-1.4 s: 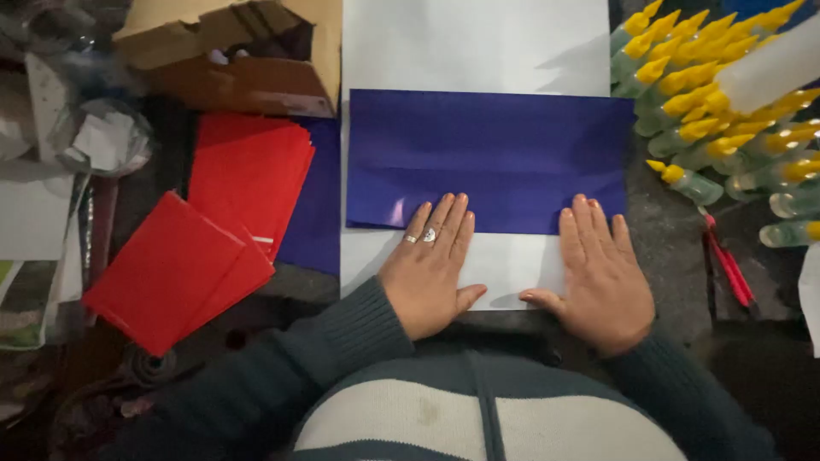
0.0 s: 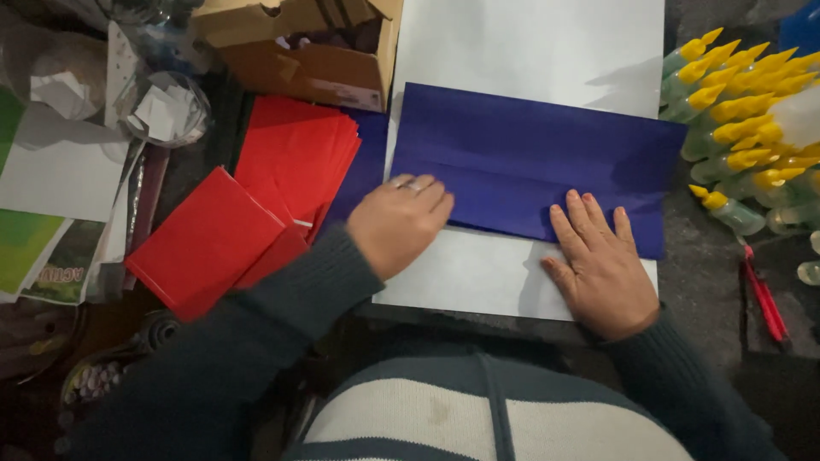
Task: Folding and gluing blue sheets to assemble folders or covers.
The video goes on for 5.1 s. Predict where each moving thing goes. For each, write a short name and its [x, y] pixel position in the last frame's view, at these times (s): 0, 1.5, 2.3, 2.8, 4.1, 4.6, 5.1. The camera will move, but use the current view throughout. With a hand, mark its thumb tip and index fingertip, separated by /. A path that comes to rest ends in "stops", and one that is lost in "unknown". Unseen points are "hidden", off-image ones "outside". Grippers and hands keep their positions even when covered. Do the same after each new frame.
folded glossy blue sheet: [534, 170] [539, 168] [540, 169] [549, 170] [565, 171] stops
left hand: [435, 217]/[438, 203] [505, 282]/[473, 196] [454, 271]/[385, 198] [519, 290]/[496, 196] [562, 170]/[557, 115] [566, 194]/[537, 114] [541, 176]/[483, 94]
right hand: [544, 261]/[558, 208] [538, 268]/[550, 210] [539, 270]/[558, 208] [508, 276]/[529, 211] [548, 188]/[576, 132] [546, 195]/[598, 128] [588, 190]/[681, 138]

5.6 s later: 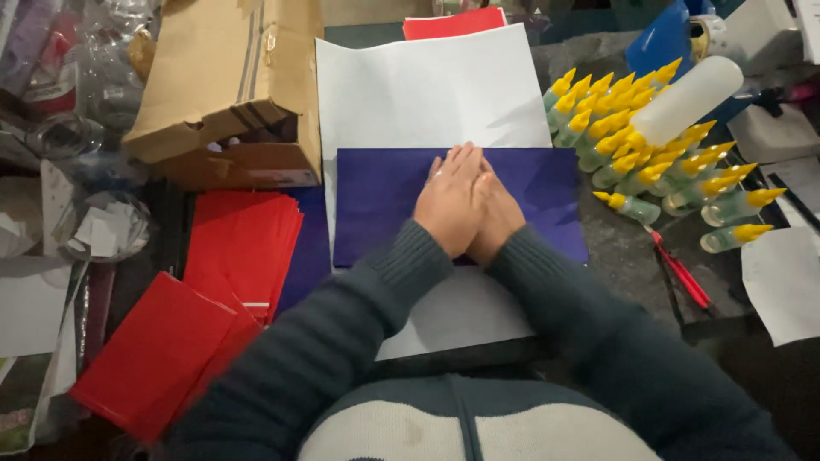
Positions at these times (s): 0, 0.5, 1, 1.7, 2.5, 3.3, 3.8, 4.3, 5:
folded glossy blue sheet: [459, 206] [461, 206] [459, 207] [462, 205] [455, 202] [445, 199] [465, 179] [455, 167] [454, 169]
left hand: [485, 180]/[475, 147] [486, 191]/[460, 153] [468, 204]/[427, 148] [435, 191]/[376, 139] [444, 206]/[408, 148] [509, 266]/[498, 255] [413, 256]/[415, 253] [461, 273]/[480, 240] [465, 287]/[468, 230]
right hand: [445, 212]/[440, 167] [456, 209]/[452, 164] [479, 216]/[515, 154] [488, 212]/[544, 151] [611, 210]/[614, 186] [505, 166]/[503, 146] [531, 204]/[535, 192] [515, 221]/[517, 204] [528, 284]/[531, 253]

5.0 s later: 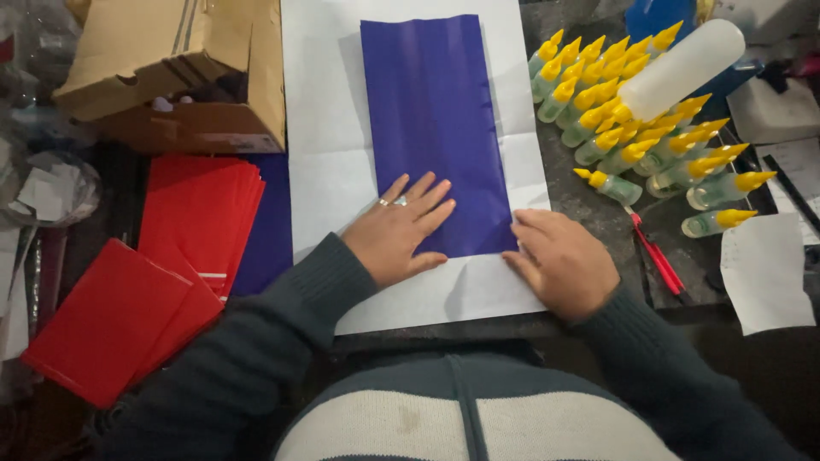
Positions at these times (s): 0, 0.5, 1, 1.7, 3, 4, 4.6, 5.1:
folded glossy blue sheet: [434, 134] [438, 132] [435, 128] [443, 123] [439, 118] [443, 120] stops
left hand: [443, 262]/[448, 202] [485, 271]/[477, 198] [491, 263]/[476, 206] [482, 236]/[474, 236] [490, 236]/[483, 238] [495, 240]/[490, 240] [491, 243]/[499, 217] [505, 253]/[499, 186]
right hand: [509, 259]/[514, 227] [546, 250]/[520, 229] [540, 251]/[509, 229] [539, 247]/[502, 226] [533, 267]/[494, 251] [532, 264]/[501, 244] [547, 253]/[523, 234] [532, 258]/[508, 239]

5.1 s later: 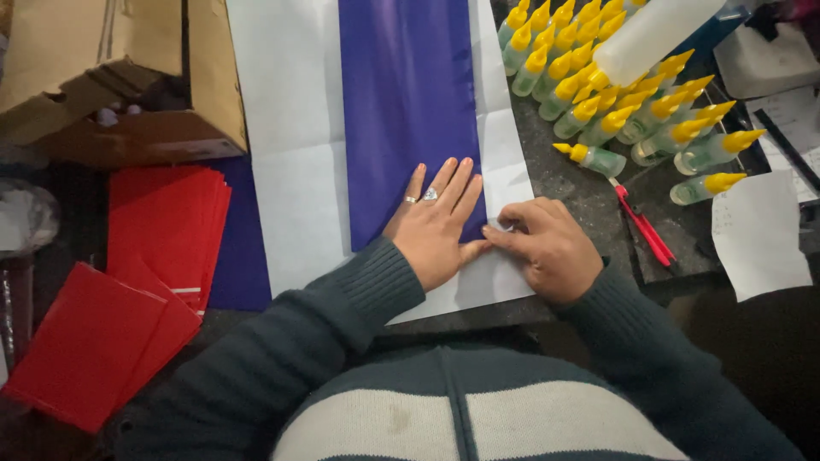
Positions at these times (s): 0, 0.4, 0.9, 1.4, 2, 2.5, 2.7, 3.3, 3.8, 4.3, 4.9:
folded glossy blue sheet: [411, 115] [419, 134] [379, 172] [384, 165] [382, 165] [380, 166] [380, 167] [371, 195] [372, 204] [387, 198] hidden
left hand: [486, 247]/[474, 178] [485, 273]/[484, 207] [381, 163]/[377, 154] [419, 144]/[362, 93] [421, 152]/[369, 93] [431, 162]/[370, 90] [427, 148]/[373, 86] [354, 113]/[324, 76] [332, 201]/[318, 173] [362, 222]/[372, 182] [49, 52]/outside
right hand: [514, 249]/[487, 233] [518, 222]/[505, 197] [419, 163]/[419, 115] [394, 144]/[422, 84] [390, 95]/[428, 33] [439, 174]/[453, 118] [446, 217]/[463, 152] [495, 294]/[496, 259] [452, 248]/[482, 199] [478, 226]/[497, 186] [482, 230]/[488, 194]

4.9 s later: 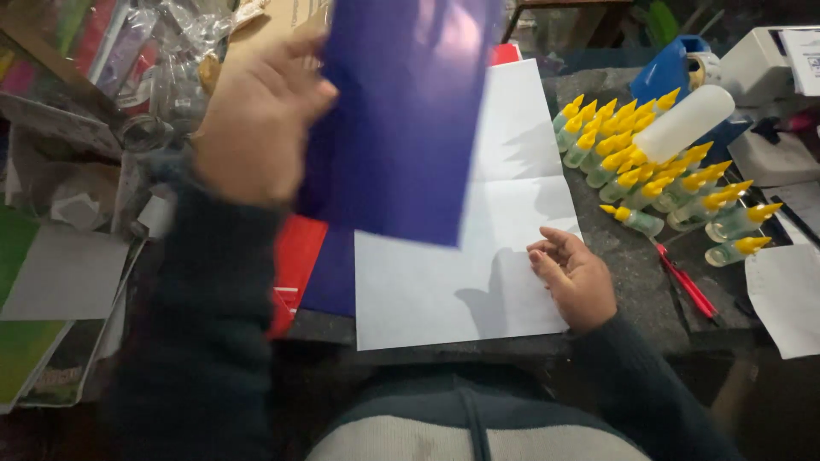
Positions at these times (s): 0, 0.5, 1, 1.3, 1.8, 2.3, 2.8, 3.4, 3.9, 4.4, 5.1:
folded glossy blue sheet: [404, 90] [251, 68] [230, 85] [220, 92] stops
large blue sheet with white back: [480, 186] [480, 186] [480, 186] [480, 186] [457, 178] [459, 178] [453, 173] [450, 174] [451, 169] [456, 174] [452, 177]
left hand: [332, 88]/[330, 40] [175, 71]/[170, 64] [174, 99]/[148, 72] [229, 136]/[200, 111] [421, 353]/[430, 288] [427, 347]/[424, 307] [413, 287]/[409, 286] [408, 233]/[396, 231] [499, 281]/[499, 221] [506, 271]/[478, 200] [503, 272]/[481, 201]
right hand: [538, 258]/[542, 233] [527, 260]/[531, 236] [522, 260]/[526, 239] [520, 263]/[523, 243] [555, 275]/[582, 243] [592, 267]/[595, 249] [604, 267]/[594, 256] [587, 248]/[584, 250] [566, 209]/[574, 211] [563, 213]/[570, 215] [557, 208]/[569, 212]

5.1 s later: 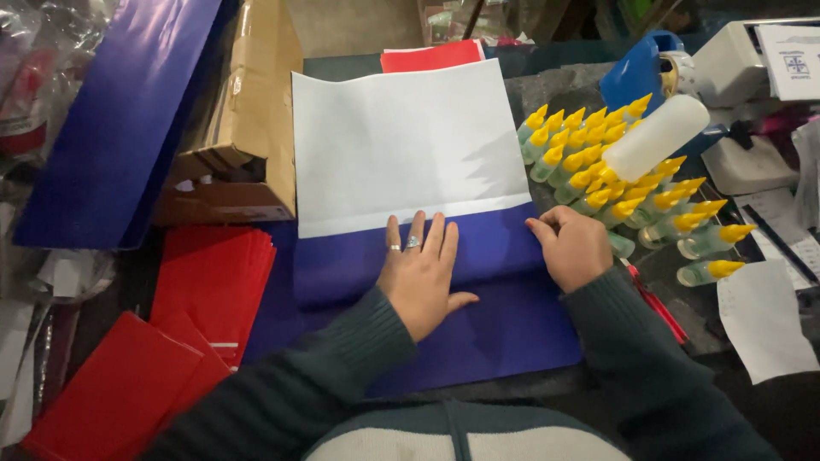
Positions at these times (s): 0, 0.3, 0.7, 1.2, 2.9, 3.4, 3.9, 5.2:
large blue sheet with white back: [413, 204] [411, 204] [408, 202] [418, 209] [508, 153] [503, 94] [628, 69] [448, 193]
left hand: [474, 300]/[448, 223] [469, 298]/[458, 230] [464, 311]/[459, 231] [465, 328]/[451, 233] [325, 255]/[296, 237] [272, 179]/[221, 167] [273, 174]/[152, 98] [329, 231]/[332, 204]
right hand: [530, 222]/[543, 225] [527, 218]/[542, 222] [535, 150]/[560, 152] [392, 112]/[402, 60] [577, 100]/[570, 13] unknown

